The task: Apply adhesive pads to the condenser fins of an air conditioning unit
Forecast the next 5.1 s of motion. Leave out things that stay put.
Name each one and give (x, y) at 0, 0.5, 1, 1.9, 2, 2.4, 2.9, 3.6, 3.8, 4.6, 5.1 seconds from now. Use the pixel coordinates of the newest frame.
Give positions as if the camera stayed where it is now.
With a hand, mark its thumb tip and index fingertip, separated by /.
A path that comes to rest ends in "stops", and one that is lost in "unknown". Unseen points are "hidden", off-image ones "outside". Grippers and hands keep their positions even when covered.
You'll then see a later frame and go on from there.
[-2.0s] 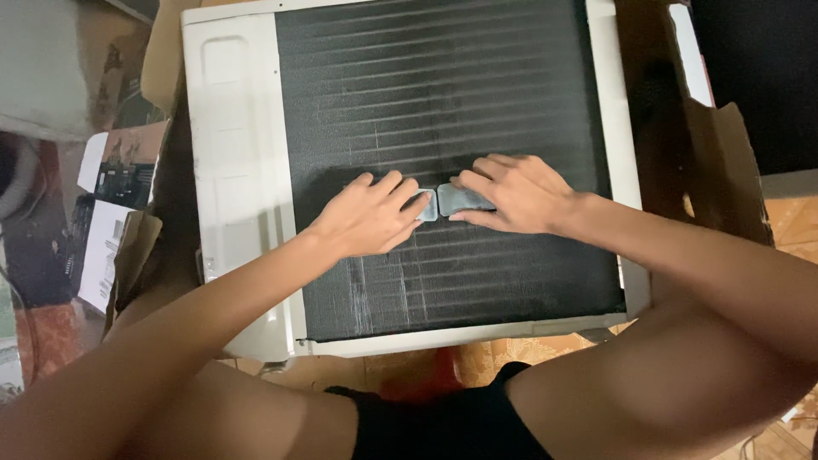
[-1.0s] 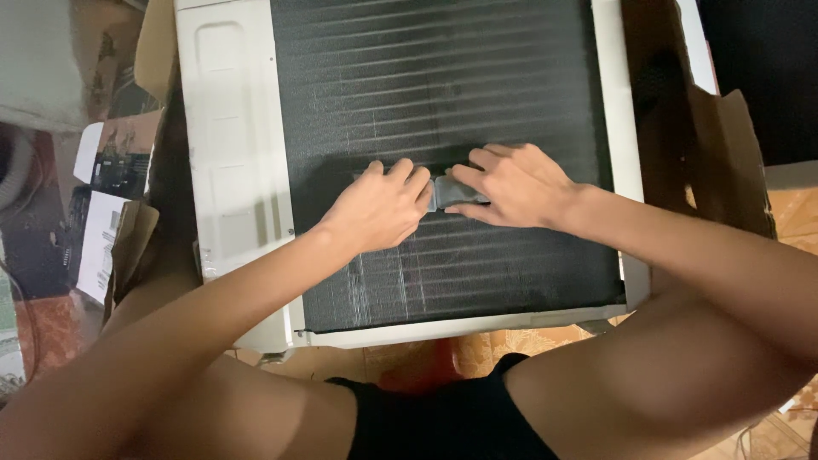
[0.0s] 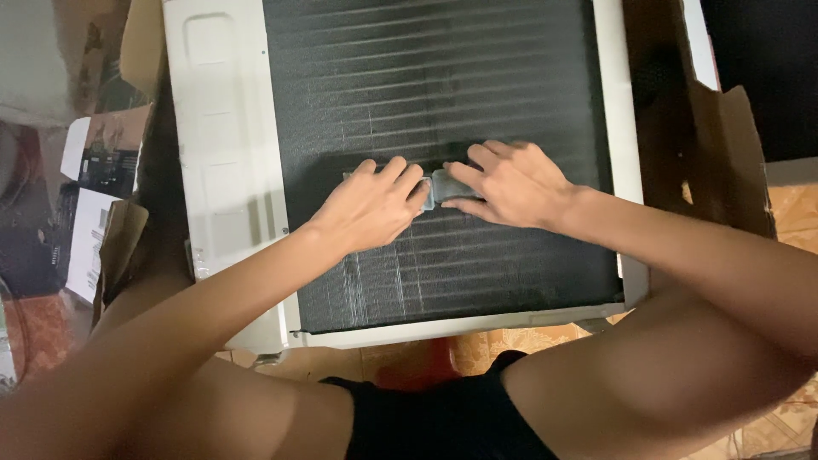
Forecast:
flat plain grey metal plate: (455, 185) (455, 171) (467, 172) (473, 172) (473, 172) (472, 171) (471, 170) (470, 170) (470, 171) (462, 176) (464, 168)
right hand: (454, 200)/(467, 176) (454, 186)/(460, 158) (460, 185)/(470, 156) (466, 187)/(469, 154) (466, 186)/(468, 154) (466, 185)/(466, 151) (465, 187)/(466, 152) (464, 185)/(467, 153) (464, 187)/(466, 154) (456, 190)/(460, 160) (455, 183)/(459, 153)

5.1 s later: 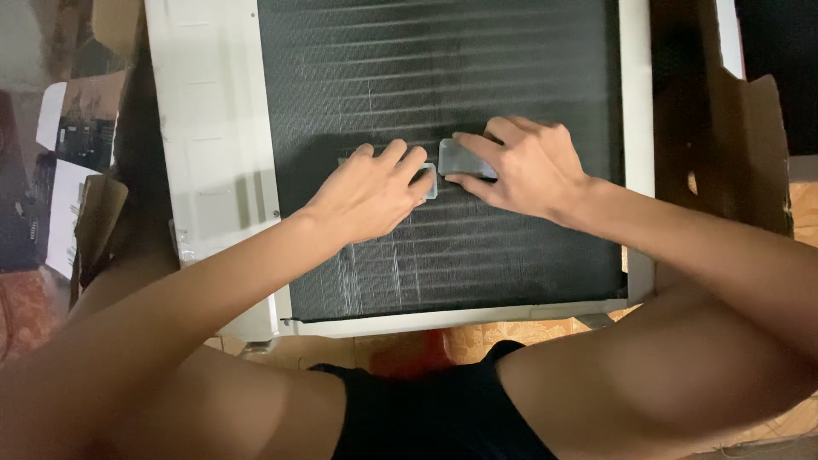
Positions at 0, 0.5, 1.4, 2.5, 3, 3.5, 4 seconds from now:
flat grey metal plate with blue-and-white label: (427, 181) (427, 180) (425, 181) (423, 160) (401, 142) (400, 162) (417, 179)
flat plain grey metal plate: (467, 158) (464, 158) (460, 165) (493, 163) (517, 166) (504, 151) (489, 175)
left hand: (414, 190)/(418, 170) (413, 190)/(420, 170) (410, 191)/(418, 170) (407, 177)/(438, 139) (401, 160)/(401, 117) (397, 180)/(406, 128) (413, 194)/(423, 149)
right hand: (457, 173)/(462, 142) (458, 174)/(461, 141) (453, 181)/(460, 148) (486, 178)/(487, 133) (505, 210)/(534, 149) (498, 189)/(515, 126) (484, 198)/(492, 154)

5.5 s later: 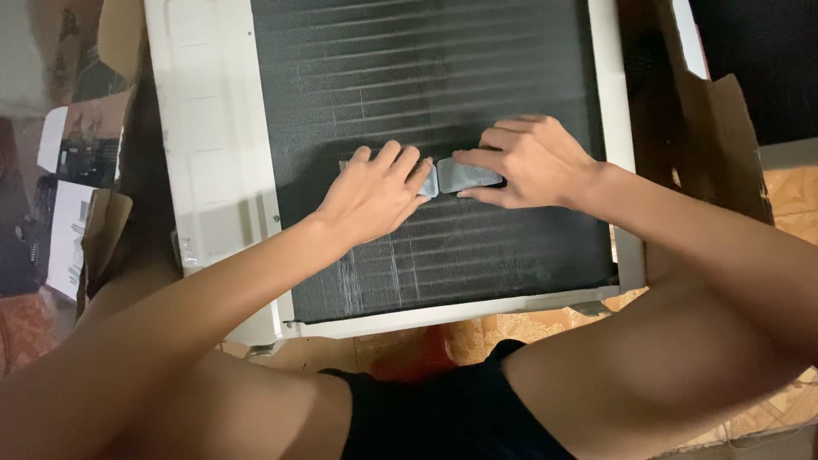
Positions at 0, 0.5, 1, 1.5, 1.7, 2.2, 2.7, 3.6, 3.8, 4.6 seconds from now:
flat grey metal plate with blue-and-white label: (426, 180) (429, 182) (430, 181) (432, 178) (434, 171) (424, 177) (424, 177) (429, 179) (430, 179) (401, 171)
flat plain grey metal plate: (468, 175) (472, 173) (470, 172) (470, 169) (476, 157) (476, 163) (477, 166) (477, 169) (477, 170) (482, 157)
left hand: (423, 191)/(422, 161) (423, 190)/(422, 161) (422, 190)/(421, 161) (424, 185)/(419, 154) (427, 188)/(422, 154) (420, 189)/(418, 158) (419, 189)/(425, 155) (423, 189)/(422, 160) (424, 191)/(419, 162) (401, 186)/(404, 152)
right hand: (464, 187)/(465, 161) (467, 184)/(469, 156) (465, 187)/(470, 156) (465, 183)/(469, 148) (470, 176)/(472, 141) (470, 179)/(471, 145) (474, 181)/(472, 149) (473, 185)/(473, 152) (473, 185)/(474, 152) (478, 173)/(479, 136)

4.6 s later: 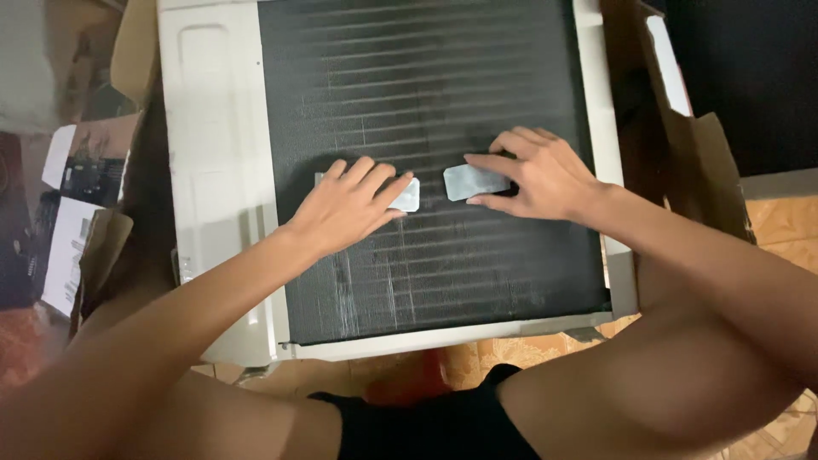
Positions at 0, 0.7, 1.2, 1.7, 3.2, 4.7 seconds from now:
flat grey metal plate with blue-and-white label: (400, 194) (407, 232) (342, 113) (334, 129) (328, 141) (353, 87)
flat plain grey metal plate: (477, 181) (464, 201) (473, 157) (494, 137) (481, 142) (477, 77)
left hand: (400, 209)/(403, 176) (399, 247)/(412, 218) (352, 131)/(340, 98) (321, 130)/(339, 94) (333, 160)/(346, 122) (369, 101)/(341, 77)
right hand: (474, 196)/(474, 161) (471, 213)/(456, 184) (485, 174)/(475, 147) (500, 161)/(490, 130) (492, 166)/(485, 136) (467, 94)/(488, 70)

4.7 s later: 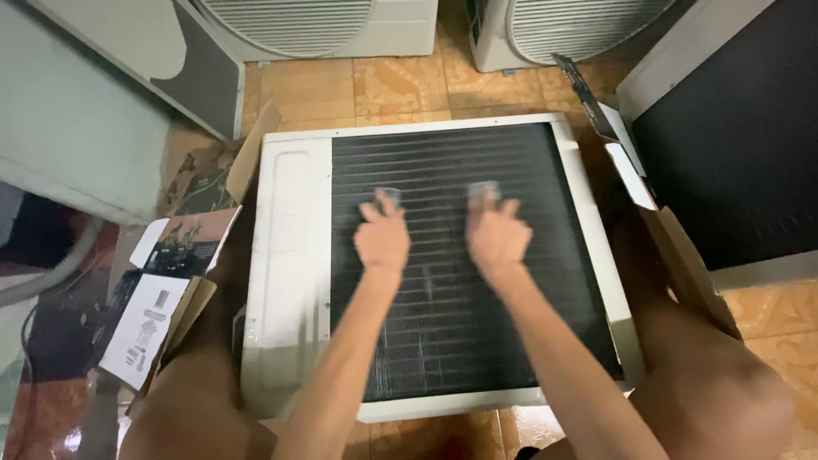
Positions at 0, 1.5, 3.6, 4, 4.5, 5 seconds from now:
flat grey metal plate with blue-and-white label: (387, 202) (387, 183) (376, 210) stops
flat plain grey metal plate: (483, 195) (512, 185) (504, 199) (508, 221) stops
white wireless earbud: hidden hidden hidden (303, 99) (263, 195) (276, 202)
left hand: (399, 212)/(378, 195) (398, 197)/(381, 172) unknown
right hand: (476, 208)/(491, 191) (488, 207)/(498, 196) (501, 212)/(510, 198) (515, 215)/(520, 187) (567, 209)/(577, 197) (531, 225)/(557, 210)

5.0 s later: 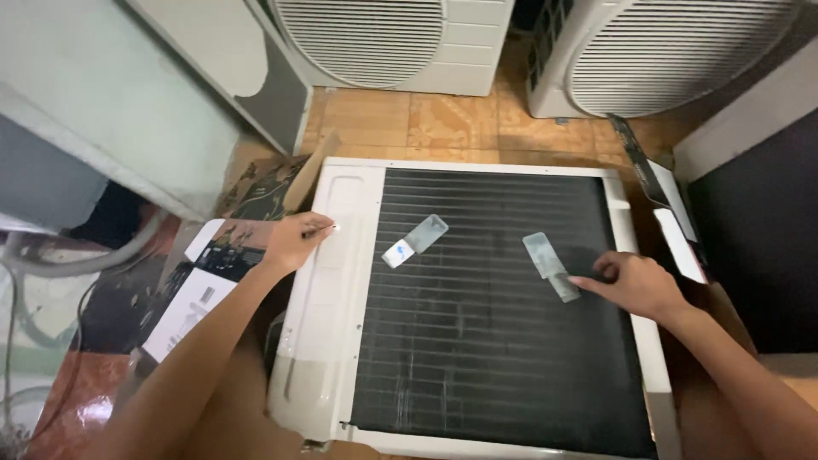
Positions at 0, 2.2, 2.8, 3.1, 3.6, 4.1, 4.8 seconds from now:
white wireless earbud: (335, 227) hidden (446, 261) (442, 256) (498, 289) (500, 298) (517, 320)
white earbud charging case: hidden hidden (565, 289) (536, 288) (537, 290) (526, 310) (526, 321)
left hand: (329, 233)/(329, 228) (332, 244)/(338, 241) (492, 283)/(458, 279) (464, 254)/(475, 268) (499, 307)/(495, 286) (494, 299)/(506, 288) (502, 332)/(517, 315)
right hand: (576, 286)/(604, 274) (798, 125)/(754, 145) (520, 310)/(506, 292) (510, 332)/(509, 318) (511, 337)/(510, 320) (509, 350)/(499, 329) (512, 357)/(500, 336)

